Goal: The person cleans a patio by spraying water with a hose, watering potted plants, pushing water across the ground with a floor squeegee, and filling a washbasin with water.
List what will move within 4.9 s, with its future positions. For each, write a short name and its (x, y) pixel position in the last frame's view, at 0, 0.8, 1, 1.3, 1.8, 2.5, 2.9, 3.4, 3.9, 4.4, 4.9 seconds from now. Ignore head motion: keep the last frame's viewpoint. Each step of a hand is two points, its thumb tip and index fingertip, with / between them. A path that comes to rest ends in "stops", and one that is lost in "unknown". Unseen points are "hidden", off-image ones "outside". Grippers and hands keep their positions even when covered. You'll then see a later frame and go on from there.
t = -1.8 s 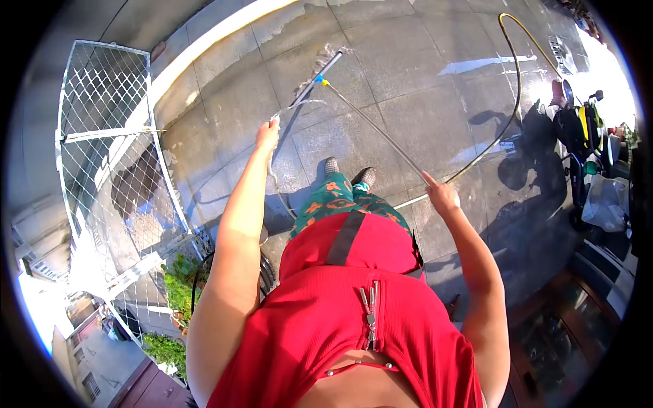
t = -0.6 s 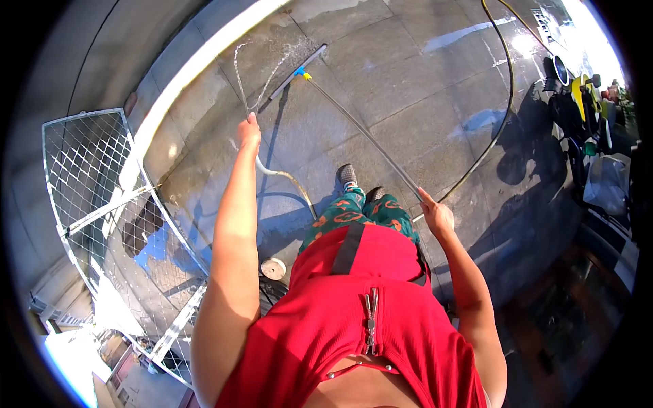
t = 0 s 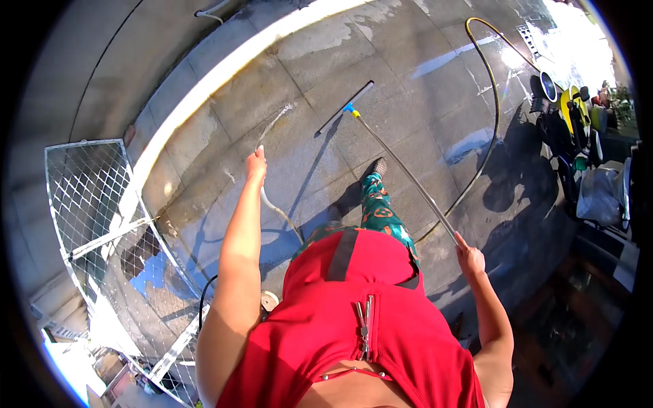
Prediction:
long-handled floor squeegee: (400, 163) (411, 93) (372, 67) (269, 53) (311, 53) (427, 30) outside outside outside outside outside
long yellow and translucent garden hose: (282, 213) (314, 119) (303, 119) (286, 119) (275, 114) (307, 61) (331, 31) (329, 33) (307, 24) (290, 17) (297, 6)
left hand: (261, 147)/(265, 163) (274, 72)/(281, 84) (257, 82)/(267, 93) (234, 99)/(245, 109) (227, 100)/(237, 107) (292, 16)/(291, 28) (304, 0)/(303, 12) (300, 0)/(300, 13) outside/(281, 3) outside/(266, 6) outside
right hand: (459, 250)/(458, 232) (504, 147)/(495, 132) (464, 90)/(450, 77) (325, 58)/(310, 54) (409, 40)/(394, 33) (521, 62)/(512, 53) (462, 19)/(453, 10) (488, 17)/(481, 12) outside outside outside

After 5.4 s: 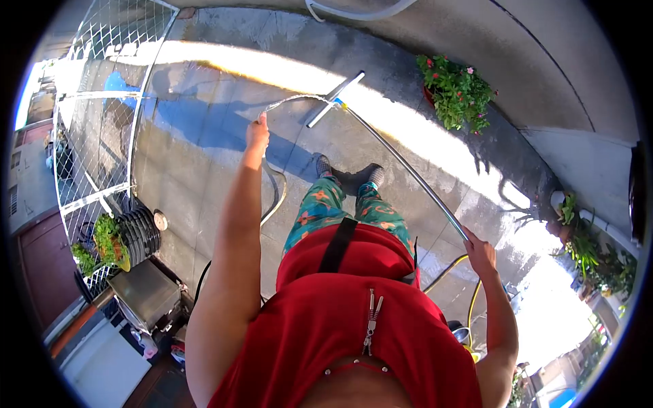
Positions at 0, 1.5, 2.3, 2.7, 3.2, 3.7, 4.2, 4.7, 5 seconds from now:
long-handled floor squeegee: (402, 161) (265, 37) (215, 52) (152, 76) (155, 98) (126, 97) (140, 65) (135, 71) (125, 82)
long yellow and translucent garden hose: (282, 178) (208, 144) (180, 125) (165, 134) (153, 147) (137, 139) (124, 129) stops
left hand: (264, 113)/(267, 130) (194, 93)/(200, 105) (161, 110)/(167, 116) (147, 120)/(153, 126) (137, 138)/(141, 143) (127, 127)/(132, 131) (121, 108)/(126, 115) (120, 94)/(124, 99) (119, 99)/(122, 105)
right hand: (467, 244)/(465, 228) (329, 49)/(323, 40) (260, 8)/(258, 12) (172, 66)/(174, 64) (155, 54)/(162, 54) (138, 84)/(140, 84) (150, 44)/(152, 42) (139, 69)/(144, 65) (133, 89)/(135, 83)

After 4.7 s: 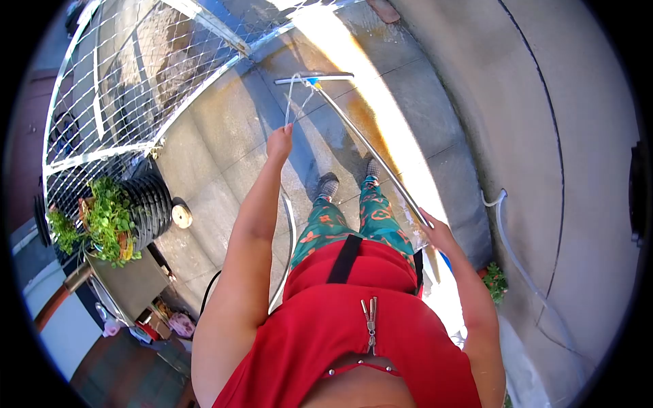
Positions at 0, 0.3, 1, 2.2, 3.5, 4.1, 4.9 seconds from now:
long-handled floor squeegee: (369, 147) (334, 136) (421, 222) (416, 360) (352, 380) (399, 387) (358, 396)
long yellow and translucent garden hose: (290, 212) (276, 199) (228, 260) (417, 298) (414, 345) (413, 358) (413, 363)
left hand: (290, 124)/(288, 134) (279, 127)/(274, 135) (341, 162)/(328, 164) (449, 297)/(442, 292) (432, 351)/(428, 344) (427, 362)/(423, 358) (425, 364)/(422, 362)
right hand: (421, 228)/(421, 210) (371, 212)/(373, 196) (398, 287)/(406, 277) (380, 380)/(387, 378) (308, 397)/(312, 397) (373, 392)/(376, 391) outside

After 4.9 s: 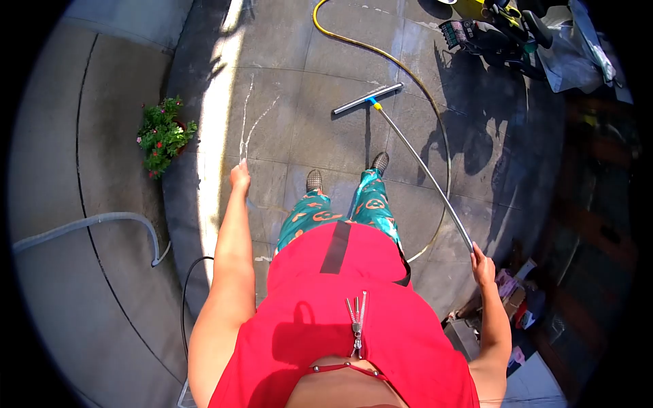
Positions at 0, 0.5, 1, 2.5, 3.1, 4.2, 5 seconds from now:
long-handled floor squeegee: (425, 170) (368, 83) (384, 96) outside outside outside outside
long yellow and translucent garden hose: (255, 208) (305, 191) (301, 166) (278, 81) (250, 66) (250, 25) (292, 1)
left hand: (243, 159)/(247, 172) (261, 143)/(270, 156) (251, 121)/(263, 132) (220, 57)/(231, 63) (202, 55)/(212, 59) (221, 10)/(226, 14) outside
right hand: (473, 256)/(475, 243) (426, 129)/(421, 117) (466, 145)/(458, 132) outside outside outside outside

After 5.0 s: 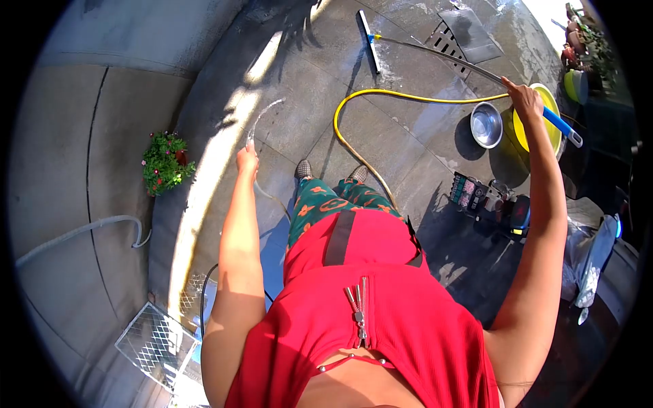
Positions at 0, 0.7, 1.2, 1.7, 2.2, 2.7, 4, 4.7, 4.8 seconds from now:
long-handled floor squeegee: (447, 57) (297, 59) (292, 19) (393, 18) (310, 24) (357, 5) (439, 51) (508, 67) (491, 62)
long yellow and translucent garden hose: (273, 199) (263, 158) (239, 115) (242, 96) (250, 83) (263, 83) (338, 73) (361, 76) (356, 80)
left hand: (251, 141)/(255, 155) (240, 100)/(245, 112) (202, 60)/(207, 71) (212, 34)/(214, 44) (221, 25)/(222, 36) (236, 26)/(237, 38) (333, 11)/(330, 23) (353, 16)/(352, 28) (344, 17)/(342, 30)
right hand: (512, 92)/(504, 77) (362, 66)/(354, 59) (354, 22)/(350, 17) (467, 66)/(464, 56) (386, 46)/(377, 36) (421, 33)/(418, 27) (493, 91)/(491, 84) (559, 126)/(557, 117) (548, 122)/(546, 110)

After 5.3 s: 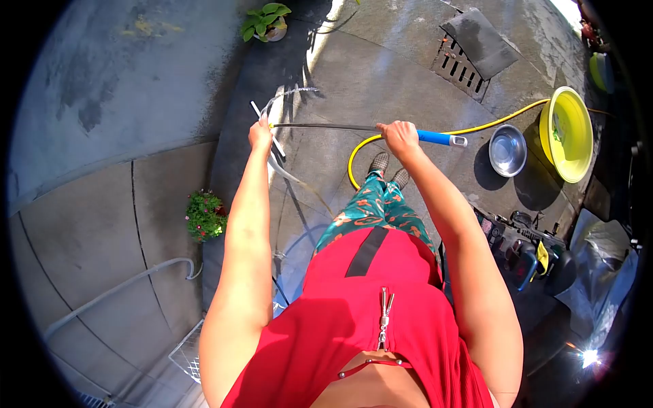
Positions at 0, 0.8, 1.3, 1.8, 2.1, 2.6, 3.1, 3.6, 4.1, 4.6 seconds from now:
long-handled floor squeegee: (333, 125) (489, 85) (417, 142) (522, 161) (545, 160) (496, 144) (530, 134) (512, 122) (426, 71) (489, 41)
long yellow and translucent garden hose: (298, 182) (299, 149) (339, 166) (383, 184) (407, 188) (432, 145) (420, 131) (387, 116) (369, 122) (358, 110)
left hand: (265, 115)/(270, 130) (289, 78)/(291, 95) (341, 93)/(334, 110) (389, 110)/(380, 125) (411, 110)/(405, 129) (431, 89)/(424, 106) (429, 60)/(425, 77) (366, 43)/(367, 57) (329, 54)/(333, 69) (327, 40)/(331, 55)
right hand: (384, 131)/(382, 129) (544, 159)/(544, 146) (480, 194)/(479, 182) (562, 225)/(564, 214) (572, 225)/(574, 217) (515, 174)/(516, 173) (560, 204)/(563, 200) (563, 196)/(564, 182) (480, 95)/(476, 88) (541, 94)/(540, 86)

